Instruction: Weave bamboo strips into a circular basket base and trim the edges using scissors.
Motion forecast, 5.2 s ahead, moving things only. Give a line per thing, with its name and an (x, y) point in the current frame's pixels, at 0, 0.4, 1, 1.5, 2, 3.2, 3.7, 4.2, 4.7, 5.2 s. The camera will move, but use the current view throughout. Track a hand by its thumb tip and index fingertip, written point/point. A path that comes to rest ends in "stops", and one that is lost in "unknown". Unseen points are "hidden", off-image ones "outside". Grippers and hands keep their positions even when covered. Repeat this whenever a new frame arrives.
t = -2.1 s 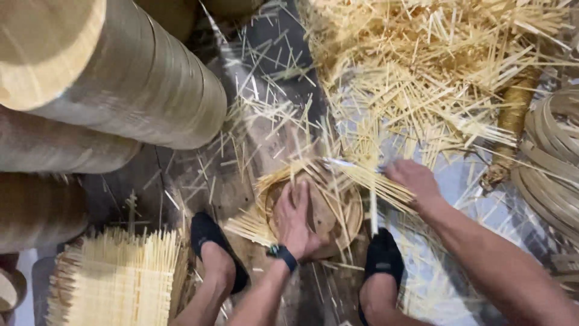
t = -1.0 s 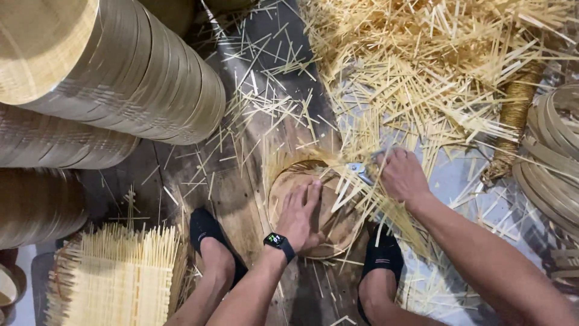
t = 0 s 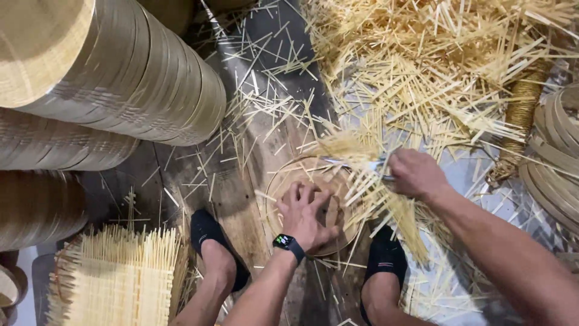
metal scissors: (373, 167) (371, 169) (427, 155) (428, 224) (437, 126) (403, 152) stops
round wooden mold with handle: (313, 206) (317, 209) (320, 206) (305, 199) (323, 213) (325, 217) (322, 202) (321, 189) (346, 185) (346, 198)
round woven bamboo tray: (313, 208) (317, 210) (320, 208) (305, 200) (324, 213) (325, 218) (321, 204) (320, 192) (333, 174) (319, 184)
left hand: (337, 230)/(328, 191) (327, 244)/(337, 203) (344, 232)/(340, 208) (333, 210)/(299, 175) (308, 173)/(302, 161) (284, 198)/(282, 198) (287, 223)/(294, 222) (306, 232)/(311, 226) (302, 223)/(293, 196) (281, 179)/(285, 170)
right hand: (396, 178)/(399, 165) (398, 170)/(398, 165) (431, 169)/(449, 165) (444, 215)/(451, 213) (439, 136)/(452, 136) (368, 214)/(369, 215) (364, 221)/(360, 230) (360, 217)/(357, 210) (347, 194)/(348, 181) (369, 205)/(361, 196)

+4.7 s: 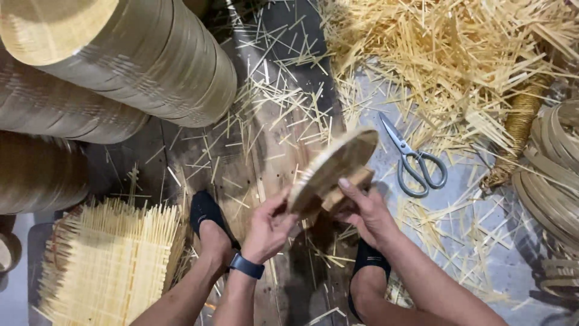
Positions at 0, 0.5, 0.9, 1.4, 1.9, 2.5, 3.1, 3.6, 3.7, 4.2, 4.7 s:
round wooden mold with handle: (342, 181) (341, 195) (425, 199) (428, 196) (424, 197) (426, 202) (413, 177) (312, 185) (313, 184) (304, 189) (304, 189)
round woven bamboo tray: (331, 168) (316, 176) (293, 178) (305, 177) (285, 101) outside outside stops
square woven bamboo mat: (110, 266) (110, 266) (110, 266) (110, 266) (110, 266) (110, 266) (110, 266) (110, 266) (110, 266) (98, 298) (35, 235)
left hand: (299, 214)/(291, 188) (281, 170)/(285, 163) (254, 209)/(264, 199) (292, 228)/(306, 216) (251, 164)/(262, 146) (68, 64)/(73, 45) (257, 156)/(259, 150) (256, 189)/(253, 185) (217, 211)/(205, 192) (158, 282)/(104, 265) (93, 258)/(98, 251)
right hand: (343, 188)/(345, 178) (363, 201)/(356, 193) (415, 206)/(455, 176) (413, 201)/(461, 173) (410, 200)/(459, 174) (410, 205)/(462, 179) (429, 188)/(443, 169) (359, 189)/(353, 193) (363, 195)/(359, 205) (362, 204)/(358, 205) (363, 202)/(357, 203)

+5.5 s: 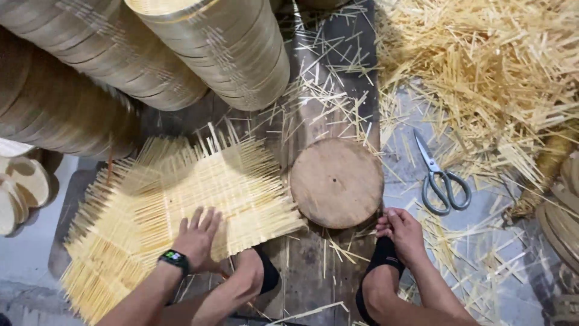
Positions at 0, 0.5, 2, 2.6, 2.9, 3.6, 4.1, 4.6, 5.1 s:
square woven bamboo mat: (217, 197) (147, 151) hidden (351, 181) (354, 175) (354, 169) (352, 174) (339, 181) (339, 181)
bamboo rim hoop: hidden hidden hidden hidden hidden hidden outside (487, 112) (390, 272)
left hand: (216, 260)/(219, 212) (250, 265)/(240, 266) unknown
right hand: (391, 212)/(384, 212) (392, 209)/(386, 208) (410, 206)/(404, 201) (412, 202)/(417, 194) (388, 207)/(408, 189) (463, 197)/(480, 185) outside (550, 153)/(538, 151) (377, 220)/(371, 198)

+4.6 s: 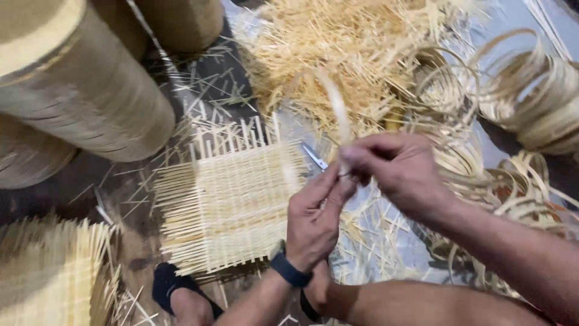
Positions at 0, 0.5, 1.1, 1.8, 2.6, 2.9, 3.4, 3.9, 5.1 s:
square woven bamboo mat: (240, 204) (240, 204) (240, 204) (240, 204) (240, 204) (240, 204) (240, 204) (240, 204) (254, 189)
bamboo rim hoop: (317, 131) (288, 271) (300, 241) (274, 202) (268, 197) (256, 204) (264, 210) (265, 210) (272, 204)
left hand: (344, 189)/(340, 163) (233, 177)/(281, 207) (227, 187)/(248, 204) (202, 194)/(209, 207) (197, 204)/(208, 213) (207, 209)/(203, 202) (220, 220)/(214, 219) (222, 219)/(217, 218) (254, 166)/(256, 165)
right hand: (355, 150)/(352, 151) (267, 231)/(256, 215) (286, 176)/(289, 162) (343, 173)/(334, 158) (337, 167)/(327, 182) (302, 190)/(303, 183) (304, 199)/(307, 192) (304, 197)/(308, 192) (253, 250)/(247, 215)

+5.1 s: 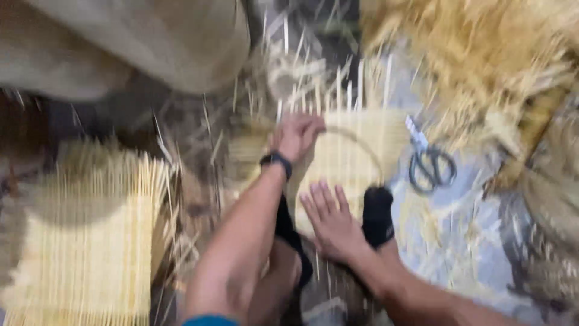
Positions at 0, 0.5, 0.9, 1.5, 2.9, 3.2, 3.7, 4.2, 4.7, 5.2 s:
metal scissors: (423, 154) (423, 154) (423, 154) (423, 154) (397, 184) (427, 193) (375, 167) (378, 163) (384, 162) (378, 163)
round wooden mold with handle: hidden hidden hidden hidden (315, 181) (326, 186) (328, 190) (326, 194) stops
square woven bamboo mat: (330, 172) (326, 177) (325, 178) (321, 168) (270, 162) (324, 189) (327, 192) (324, 194) (319, 187) (318, 191)
bamboo rim hoop: (335, 177) (325, 181) (324, 181) (321, 168) hidden hidden hidden hidden hidden hidden
left hand: (321, 123)/(322, 121) (320, 115)/(313, 123) (315, 117)/(306, 132) (287, 126)/(280, 143) (321, 192)/(320, 169) (330, 192)/(332, 155) (336, 202)/(330, 156) (320, 200)/(337, 167) (338, 220)/(341, 177) (341, 198)/(306, 166)
right hand: (303, 228)/(304, 188) (335, 122)/(335, 122) (353, 126)/(349, 126) (359, 131)/(362, 145) (401, 202)/(409, 191) (420, 201)/(432, 200) (388, 185)/(404, 167) (393, 177)/(401, 165) (399, 170)/(406, 162) (398, 173)/(401, 161)

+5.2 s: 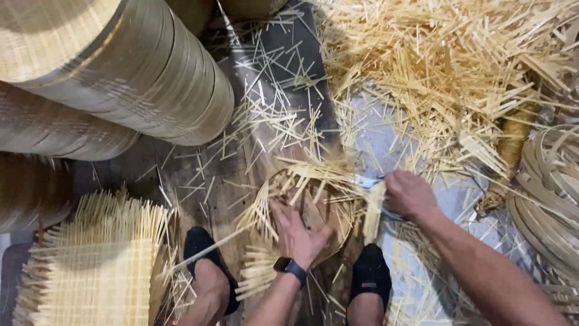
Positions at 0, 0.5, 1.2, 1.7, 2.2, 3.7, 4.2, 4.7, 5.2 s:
metal scissors: (373, 185) (362, 177) (363, 181) (357, 179) (350, 177) (436, 157) (423, 197) stops
round wooden mold with handle: (312, 216) (313, 214) (309, 218) (309, 217) (305, 215) (304, 213) (307, 219) (315, 226) (312, 228)
square woven bamboo mat: (308, 216) (310, 214) (309, 218) (309, 217) (305, 215) (304, 213) (307, 220) (315, 227) (312, 228)
left hand: (330, 222)/(295, 193) (334, 229)/(310, 189) (307, 232)/(318, 190) (338, 233)/(319, 196) (319, 249)/(328, 206) (326, 225)/(324, 183) (310, 136)/(308, 129) (327, 177)/(321, 175) (282, 180)/(279, 183)
right hand: (388, 194)/(391, 182) (382, 192)/(385, 179) (397, 193)/(395, 186) (381, 185)/(386, 177) (378, 186)/(384, 180) (416, 166)/(428, 174) (373, 235)/(388, 216) (371, 206)/(371, 203) (357, 226)/(365, 223)

